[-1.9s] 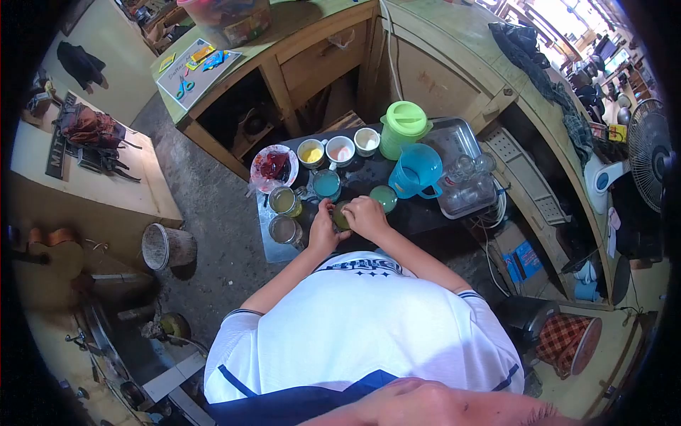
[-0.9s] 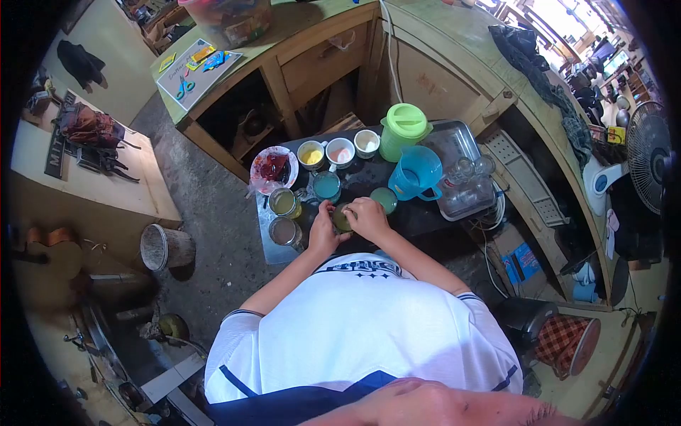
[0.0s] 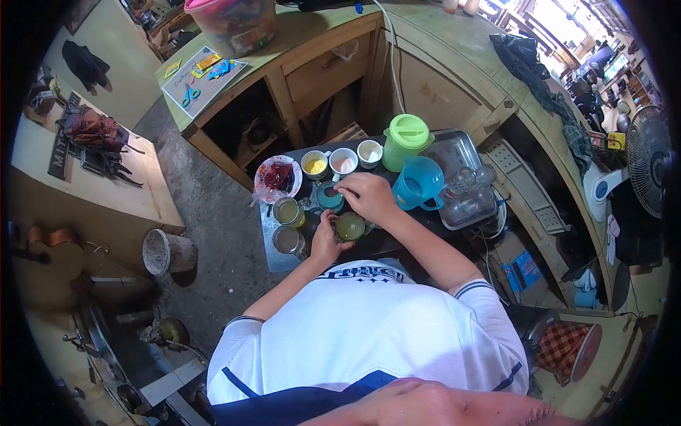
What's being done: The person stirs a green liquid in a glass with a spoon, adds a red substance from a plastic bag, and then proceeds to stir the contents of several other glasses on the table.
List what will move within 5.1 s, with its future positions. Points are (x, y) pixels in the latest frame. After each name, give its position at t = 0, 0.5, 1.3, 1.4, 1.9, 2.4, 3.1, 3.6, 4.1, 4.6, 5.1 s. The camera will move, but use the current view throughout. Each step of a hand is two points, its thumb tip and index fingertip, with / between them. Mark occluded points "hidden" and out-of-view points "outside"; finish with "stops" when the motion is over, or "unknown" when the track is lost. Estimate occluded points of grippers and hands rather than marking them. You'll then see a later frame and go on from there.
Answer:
left hand: (352, 243)/(330, 212) (329, 220)/(311, 204) (339, 212)/(323, 190) stops
right hand: (343, 190)/(342, 188) (329, 194)/(328, 191) (329, 193)/(329, 191) stops

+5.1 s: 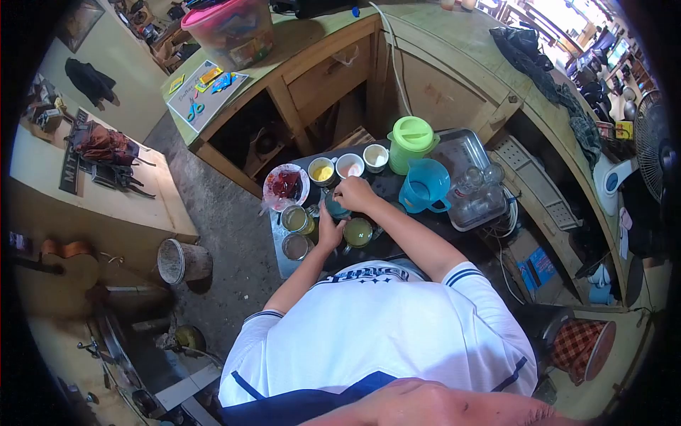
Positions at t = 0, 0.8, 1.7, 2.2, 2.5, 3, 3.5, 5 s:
metal spoon: (335, 196) (340, 197) (292, 214) (294, 213) (289, 216) (289, 210) (293, 210) (295, 210)
left hand: (347, 219)/(326, 197) (338, 220)/(319, 207) (297, 234)/(294, 218) (296, 234)/(296, 222) stops
right hand: (337, 196)/(337, 193) (343, 192)/(342, 189) (295, 218)/(294, 215) (296, 215)/(298, 211) (292, 217)/(293, 214) (291, 213)/(294, 210) (294, 213)/(296, 209) (297, 213)/(298, 210)

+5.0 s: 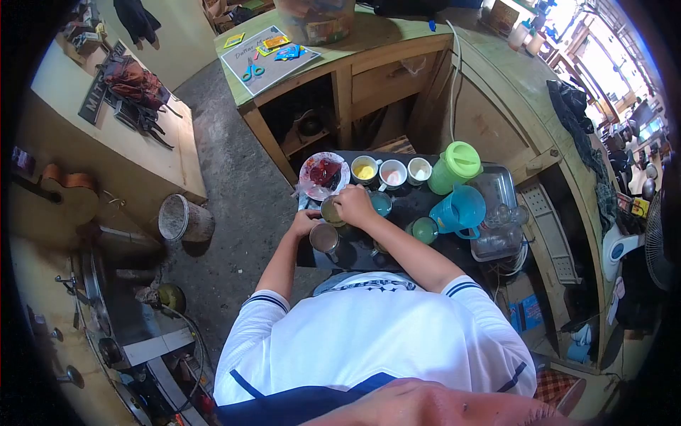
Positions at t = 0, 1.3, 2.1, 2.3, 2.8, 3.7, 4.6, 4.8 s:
metal spoon: (335, 202) (335, 204) (339, 210) (340, 206) (319, 238) (324, 233) stops
right hand: (336, 205)/(338, 203) (335, 203)/(338, 199) (341, 206)/(343, 204) (350, 207)/(348, 203) (326, 245)/(326, 242) (328, 239)/(327, 236) stops

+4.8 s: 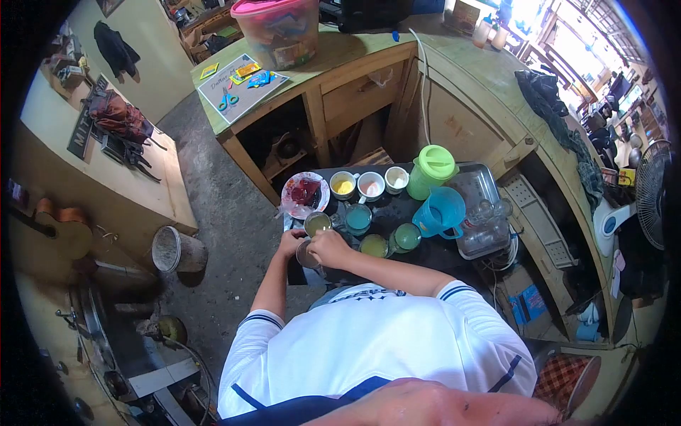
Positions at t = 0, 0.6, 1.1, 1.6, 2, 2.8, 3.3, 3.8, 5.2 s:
metal spoon: (309, 249) (304, 248) (307, 251) (306, 250) (308, 252) (309, 250) (306, 251) (307, 248) (429, 227)
right hand: (314, 253)/(313, 251) (309, 252)/(307, 248) (312, 255)/(310, 253) (310, 255)/(310, 252) (312, 253)/(312, 251) (313, 252)/(312, 249) (312, 253)/(311, 250) (308, 250)/(307, 246) (436, 231)/(434, 229)

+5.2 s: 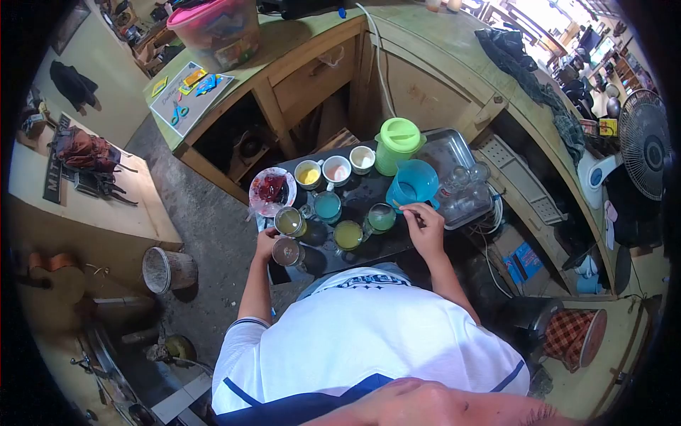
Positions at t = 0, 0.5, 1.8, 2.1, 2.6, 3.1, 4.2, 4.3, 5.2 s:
metal spoon: (398, 207) (383, 214) (384, 209) (383, 215) (386, 213) (382, 211) (347, 235) (345, 238) (348, 231)
left hand: (288, 237)/(285, 230) (287, 237)/(285, 229) (285, 238)/(285, 229) (285, 238)/(285, 229) (284, 238)/(284, 229) (285, 237)/(285, 228) (285, 236)/(284, 228) (285, 237)/(284, 228) (339, 257)/(332, 250)
right hand: (407, 209)/(404, 208) (384, 217)/(384, 214) (384, 212)/(384, 211) (385, 213)/(385, 213) (385, 213)/(384, 212) (383, 211)/(384, 212) (348, 237)/(348, 235) (346, 241)/(346, 239) (348, 232)/(349, 231)

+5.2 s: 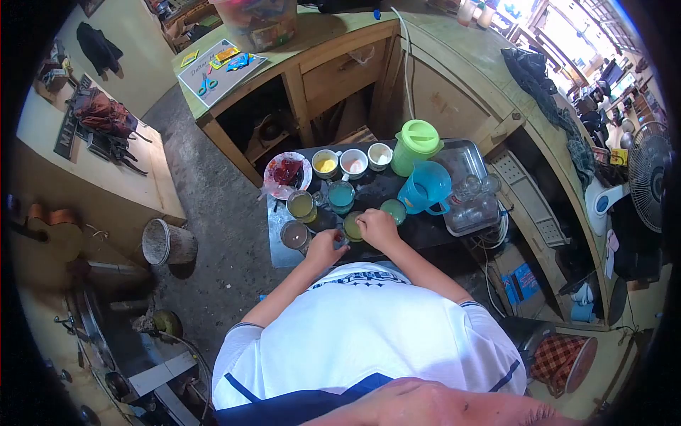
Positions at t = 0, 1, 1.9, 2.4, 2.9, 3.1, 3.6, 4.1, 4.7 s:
metal spoon: (359, 220) (356, 220) (355, 216) (357, 220) (356, 219) (357, 215) (285, 231) (283, 234) (287, 237)
left hand: (346, 246)/(340, 238) (348, 247)/(342, 243) (349, 244)/(346, 246) (350, 243)/(345, 244) (317, 258)/(311, 248) (283, 248)/(272, 238) (299, 256)/(291, 220) (302, 251)/(295, 222) (306, 252)/(296, 224)
right hand: (358, 222)/(359, 221) (359, 221)/(358, 221) (357, 219)/(358, 217) (357, 222)/(357, 219) (356, 220)/(357, 218) (359, 217)/(360, 215) (293, 228)/(292, 224) (288, 237)/(287, 234) (292, 237)/(290, 235)

